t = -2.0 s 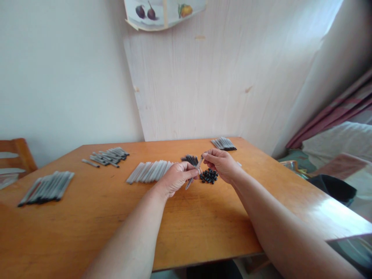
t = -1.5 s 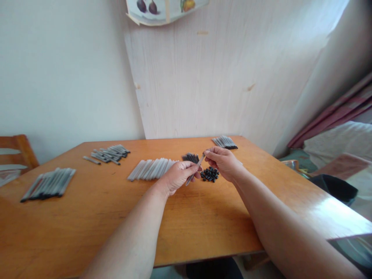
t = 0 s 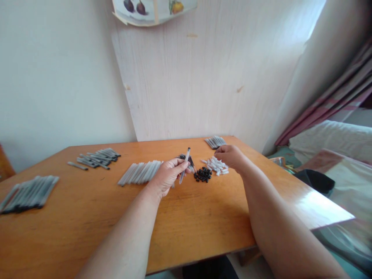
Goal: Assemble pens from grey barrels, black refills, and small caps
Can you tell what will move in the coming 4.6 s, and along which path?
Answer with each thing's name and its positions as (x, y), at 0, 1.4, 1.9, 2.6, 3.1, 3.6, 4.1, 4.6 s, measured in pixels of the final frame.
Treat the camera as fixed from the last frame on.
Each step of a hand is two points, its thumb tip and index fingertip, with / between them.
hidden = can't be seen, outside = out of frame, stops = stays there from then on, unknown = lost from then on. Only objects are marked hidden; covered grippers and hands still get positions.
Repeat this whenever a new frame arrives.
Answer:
grey pen with black end: (185, 165) (181, 163) (174, 158) (167, 157) stops
small white cap: hidden hidden (201, 157) (186, 169) (184, 169) (184, 167) stops
left hand: (189, 164)/(189, 166) (185, 161)/(186, 163) (178, 156)/(178, 157) (171, 154)/(167, 156) (172, 154)/(170, 157) (175, 155)/(173, 157) stops
right hand: (217, 157)/(216, 159) (214, 167)/(216, 168) (203, 158)/(205, 161) (187, 172)/(187, 174) (186, 171)/(185, 173) (186, 170)/(185, 172) stops

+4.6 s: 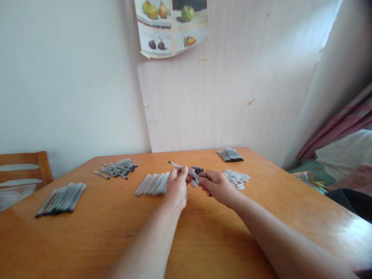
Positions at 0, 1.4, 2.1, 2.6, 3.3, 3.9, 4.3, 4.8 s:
grey pen with black end: (184, 170) (183, 171) (184, 170) (185, 168) (198, 171) (197, 166) (194, 167) (192, 171)
left hand: (189, 167)/(186, 170) (188, 167)/(186, 171) (188, 167)/(186, 171) (191, 168)/(189, 168) (198, 177)/(199, 172) (183, 174)/(178, 167) (179, 170)/(176, 168) (176, 168)/(173, 167)
right hand: (200, 180)/(199, 184) (201, 181)/(197, 184) (200, 181)/(199, 186) (199, 183)/(197, 186) (211, 165)/(208, 167) (214, 163)/(212, 166) (211, 167)/(210, 167) (208, 176)/(207, 178)

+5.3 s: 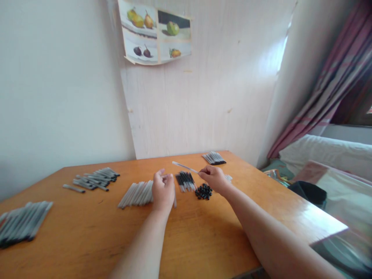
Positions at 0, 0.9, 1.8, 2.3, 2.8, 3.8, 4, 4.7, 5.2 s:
grey pen with black end: (186, 167) (215, 156) (214, 155) (214, 155) (214, 155) (216, 156) (216, 156) hidden hidden
left hand: (172, 175)/(166, 170) (192, 190)/(193, 190) (190, 190)/(192, 191) (190, 190)/(192, 190) (190, 189)/(192, 190) (187, 187)/(188, 186) (178, 180)/(178, 179) (163, 177)/(163, 177) (166, 178)/(166, 179)
right hand: (201, 174)/(201, 177) (220, 159)/(221, 163) (216, 158)/(217, 160) (215, 160)/(217, 161) (214, 162)/(216, 163) (219, 158)/(220, 162) (217, 160)/(218, 164) (181, 207)/(176, 200) (179, 209)/(183, 207)

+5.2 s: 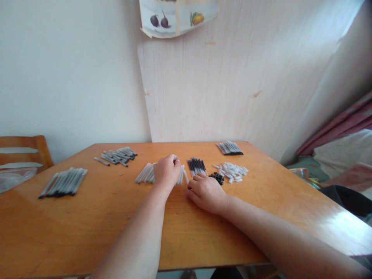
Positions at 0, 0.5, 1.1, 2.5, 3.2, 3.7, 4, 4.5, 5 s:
grey pen barrel: (186, 176) (188, 179) (198, 169) (187, 161) (186, 160) (189, 165) (192, 168) (194, 171) (197, 173)
black pen refill: hidden hidden hidden hidden (201, 156) (216, 155) (219, 154) (219, 154) (218, 158)
left hand: (178, 161)/(178, 162) (181, 164)/(180, 166) (193, 172)/(198, 162) (189, 164)/(189, 163) (189, 163)/(191, 162) (192, 163)/(195, 162) (197, 167)/(200, 166) (199, 170)/(202, 168) (201, 175)/(205, 175)
right hand: (188, 191)/(192, 190) (194, 188)/(198, 189) (207, 174)/(211, 177) (204, 173)/(207, 174) (215, 161)/(216, 165) (233, 148)/(234, 153) (238, 147)/(240, 152) (237, 147)/(241, 153) (234, 149)/(237, 154)

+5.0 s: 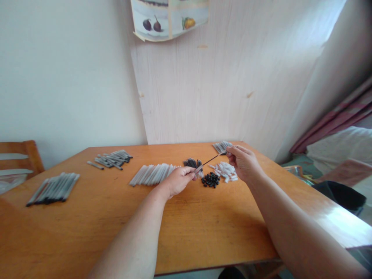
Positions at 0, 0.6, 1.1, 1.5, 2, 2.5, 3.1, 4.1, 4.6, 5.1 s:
black pen refill: (213, 158) (203, 168) hidden hidden hidden hidden hidden hidden hidden hidden
left hand: (196, 176)/(201, 176) (200, 176)/(204, 176) (200, 175)/(203, 175) (200, 176)/(203, 175) (198, 175)/(203, 175) (198, 175)/(203, 175) (199, 176)/(203, 176) (202, 180)/(205, 180) stops
right hand: (228, 149)/(231, 154) (209, 162)/(209, 166) (210, 166)/(204, 165) (213, 163)/(209, 162) (221, 181)/(217, 182) (222, 188)/(217, 189) (220, 184)/(218, 185) (213, 169)/(211, 168) stops

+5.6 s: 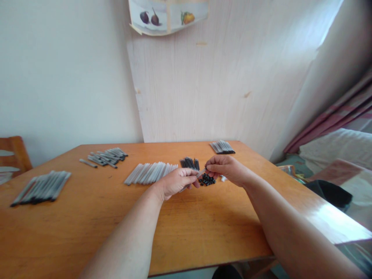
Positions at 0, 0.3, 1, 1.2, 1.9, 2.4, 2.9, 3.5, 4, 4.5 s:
left hand: (200, 179)/(204, 179) (200, 180)/(203, 181) (201, 180)/(204, 181) (200, 179)/(203, 178) (201, 181)/(204, 180) (199, 178)/(203, 177) (200, 178)/(204, 179) (199, 179)/(202, 176) (199, 173)/(201, 179) (197, 170)/(200, 177)
right hand: (207, 168)/(207, 171) (206, 168)/(208, 172) (205, 163)/(214, 176) (208, 161)/(210, 170) (204, 165)/(214, 176) (207, 165)/(208, 170) (206, 163)/(212, 174) (206, 165)/(209, 170) stops

